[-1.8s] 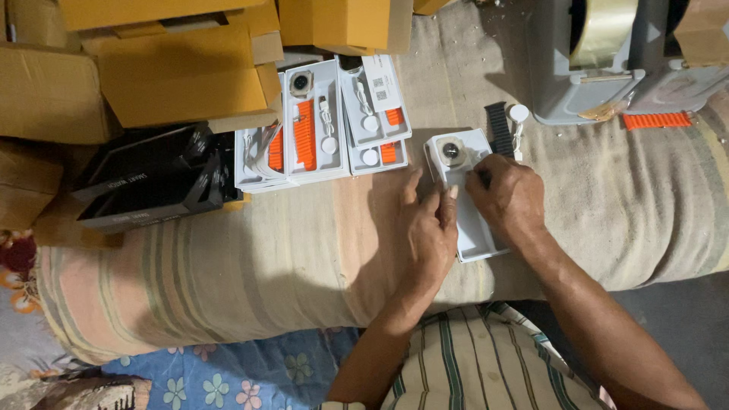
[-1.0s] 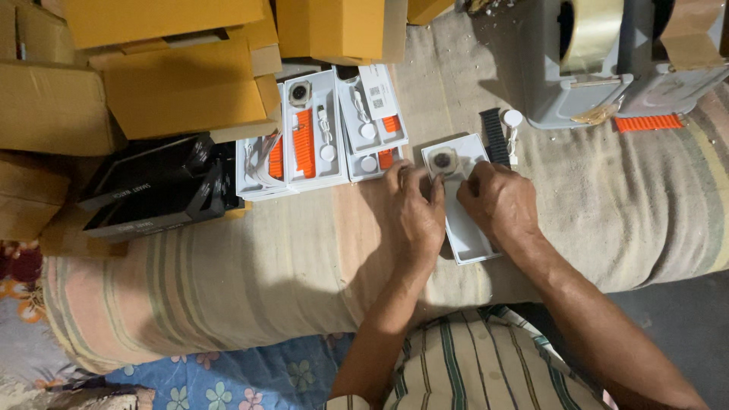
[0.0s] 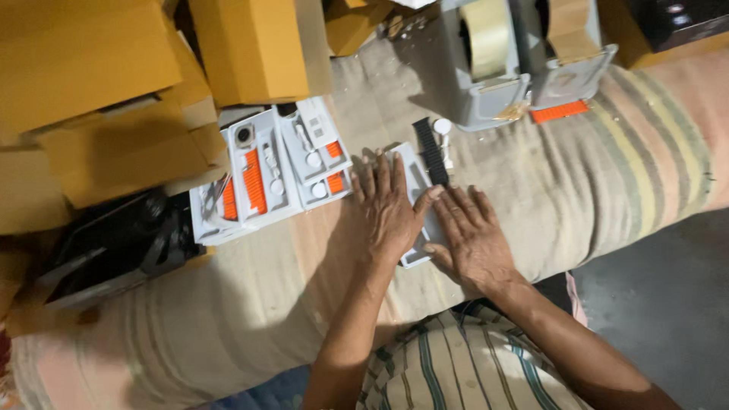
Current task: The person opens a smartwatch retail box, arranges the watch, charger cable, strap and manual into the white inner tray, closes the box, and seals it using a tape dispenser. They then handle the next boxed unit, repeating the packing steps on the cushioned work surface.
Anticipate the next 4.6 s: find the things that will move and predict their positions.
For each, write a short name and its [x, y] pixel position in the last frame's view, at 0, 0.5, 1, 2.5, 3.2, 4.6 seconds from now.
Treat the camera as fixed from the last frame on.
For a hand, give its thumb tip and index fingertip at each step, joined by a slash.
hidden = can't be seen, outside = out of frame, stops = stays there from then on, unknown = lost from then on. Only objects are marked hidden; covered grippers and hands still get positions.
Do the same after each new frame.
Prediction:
white charger cable: [444, 140] [444, 140] [448, 157] [464, 177] stops
piece of clear tape: hidden hidden hidden [499, 133] [487, 135] [431, 213]
left hand: [439, 190]/[396, 154] [438, 181]/[406, 142] [432, 183]/[393, 146] [447, 104]/[453, 119] [480, 108]/[481, 119] [426, 214]/[427, 200]
right hand: [426, 249]/[439, 197] [454, 172]/[458, 166] [445, 175]/[457, 178] [512, 126]/[535, 101] [499, 131]/[513, 116] [440, 214]/[435, 197]

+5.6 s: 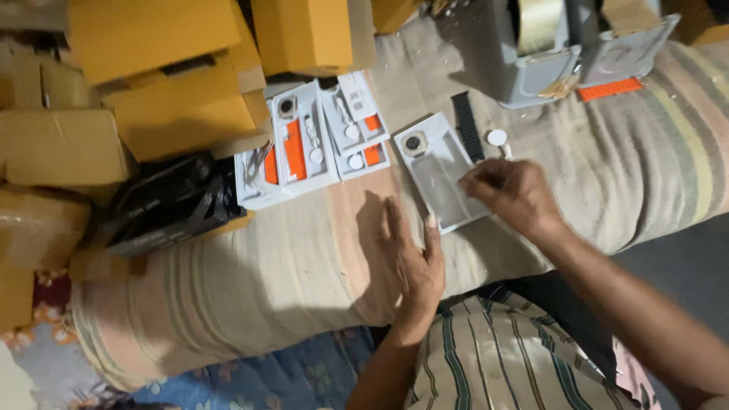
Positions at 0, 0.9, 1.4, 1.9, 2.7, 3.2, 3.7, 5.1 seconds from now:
white charger cable: [502, 146] [502, 146] [502, 146] [502, 146] [502, 146] [502, 146] [502, 146] [490, 136]
piece of clear tape: [453, 188] [437, 186] [431, 188] [425, 191] [428, 191] [423, 189] hidden hidden
left hand: [435, 218]/[401, 196] [444, 223]/[417, 201] [450, 245]/[429, 192] [421, 228]/[415, 216] [404, 223]/[422, 216] [404, 207]/[412, 187] [493, 232]/[419, 189] [433, 195]/[406, 175]
right hand: [469, 188]/[465, 183] [445, 180]/[452, 176] [439, 183]/[445, 179] [429, 182]/[446, 185] [442, 192]/[447, 180] [437, 193]/[446, 186] [441, 191]/[445, 179] [464, 126]/[474, 125]

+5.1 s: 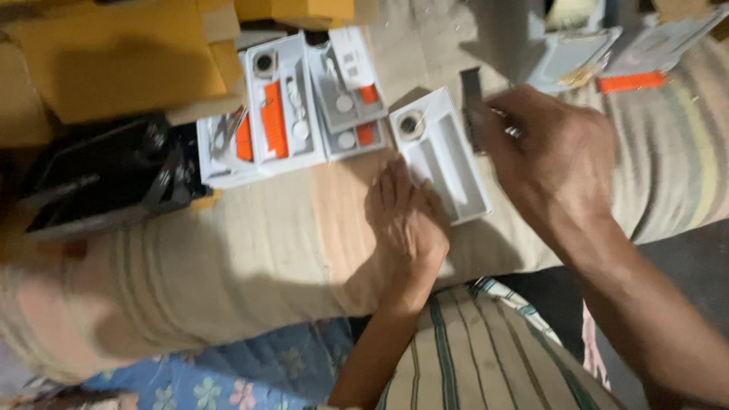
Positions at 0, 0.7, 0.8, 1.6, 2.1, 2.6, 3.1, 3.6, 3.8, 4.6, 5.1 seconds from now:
white charger cable: [510, 130] [471, 169] [449, 172] [419, 175] [418, 173] [418, 171] [415, 165] [416, 164] [412, 159] [416, 164] [419, 169]
left hand: [427, 182]/[399, 158] [422, 186]/[406, 169] [422, 185]/[405, 169] [425, 187]/[411, 168] [436, 213]/[418, 173] [435, 217]/[427, 171] [432, 218]/[422, 165] [435, 204]/[421, 165] [434, 194]/[420, 160] [433, 203]/[419, 167] [432, 216]/[430, 180]
right hand: [482, 114]/[490, 113] [481, 198]/[489, 190] [461, 199]/[469, 189] [449, 200]/[433, 184] [450, 200]/[428, 183] [467, 214]/[459, 189] [434, 227]/[431, 167] [448, 206]/[464, 189] [447, 200]/[461, 179] [451, 201]/[462, 170] [451, 202]/[459, 179]

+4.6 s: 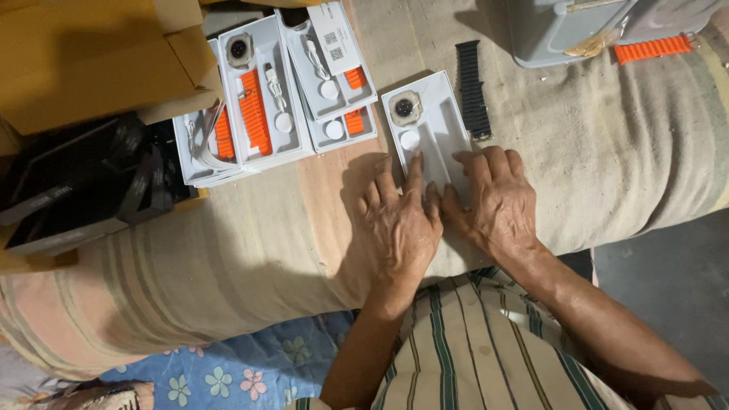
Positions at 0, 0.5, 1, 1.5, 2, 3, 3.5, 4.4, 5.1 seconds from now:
left hand: [432, 191]/[416, 154] [432, 204]/[428, 168] [432, 195]/[426, 153] [442, 194]/[423, 157] [466, 214]/[429, 166] [456, 208]/[424, 151] [447, 199]/[413, 149] [451, 195]/[410, 147] [446, 196]/[407, 147]
right hand: [452, 189]/[463, 156] [451, 190]/[459, 165] [452, 189]/[460, 167] [451, 188]/[458, 174] [469, 186]/[470, 175] [416, 238]/[427, 157] [409, 238]/[426, 153] [398, 218]/[429, 141] [405, 219]/[432, 143]

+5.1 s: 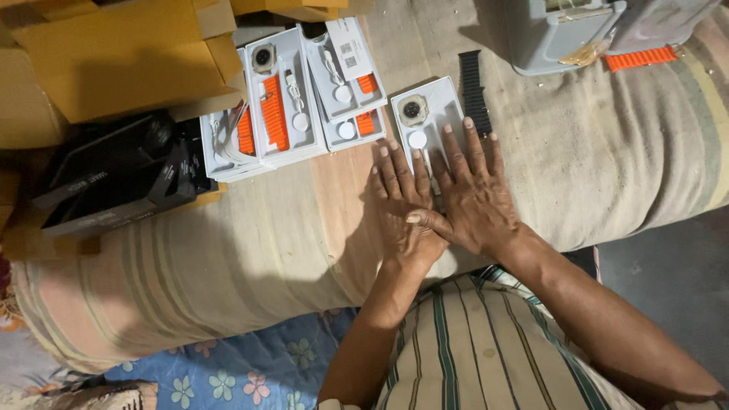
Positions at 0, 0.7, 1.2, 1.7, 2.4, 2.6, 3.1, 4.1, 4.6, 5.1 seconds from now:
long black watch strap: [474, 92] [474, 92] [474, 92] [474, 92] [465, 82] [486, 103] [523, 118] [506, 131] stops
short black strap with buckle: hidden hidden hidden hidden [470, 104] [490, 135] [523, 147] [524, 139] [524, 141] [502, 146]
left hand: [451, 199]/[413, 150] [432, 194]/[407, 146] [435, 193]/[410, 161] [438, 200]/[414, 165] [423, 215]/[386, 179] [423, 215]/[392, 184] [419, 214]/[390, 184] stops
right hand: [411, 218]/[438, 148] [407, 231]/[435, 162] [399, 233]/[429, 162] [396, 234]/[418, 160] [461, 119]/[487, 110] [484, 131]/[499, 132] [524, 145]/[537, 140] [518, 154]/[523, 148] [521, 154]/[532, 144] [498, 135]/[509, 135]

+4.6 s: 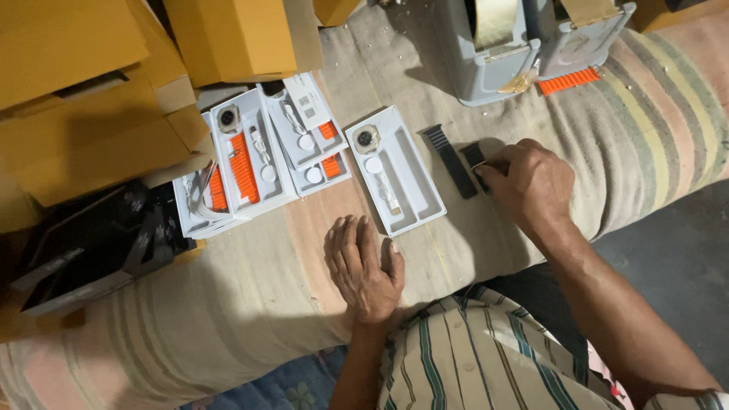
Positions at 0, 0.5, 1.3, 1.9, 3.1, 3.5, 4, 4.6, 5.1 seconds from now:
short black strap with buckle: [478, 164] [458, 170] [458, 171] [465, 182] stops
piece of clear tape: hidden hidden hidden hidden [497, 95] [497, 119] [482, 123] stops
left hand: [390, 242]/[364, 217] [394, 243]/[367, 217] [391, 242]/[366, 216] [417, 157]/[417, 164] [481, 42]/[477, 48] [455, 41]/[453, 51] [471, 90]/[464, 113] [475, 100]/[478, 104] [474, 103]/[476, 107]
right hand: [484, 171]/[493, 161] [460, 157]/[471, 155] [456, 157]/[478, 154] [572, 31]/[575, 24] [513, 80]/[546, 45] [505, 110]/[533, 87] [496, 123]/[503, 111] [565, 113]/[578, 110] [619, 40]/outside

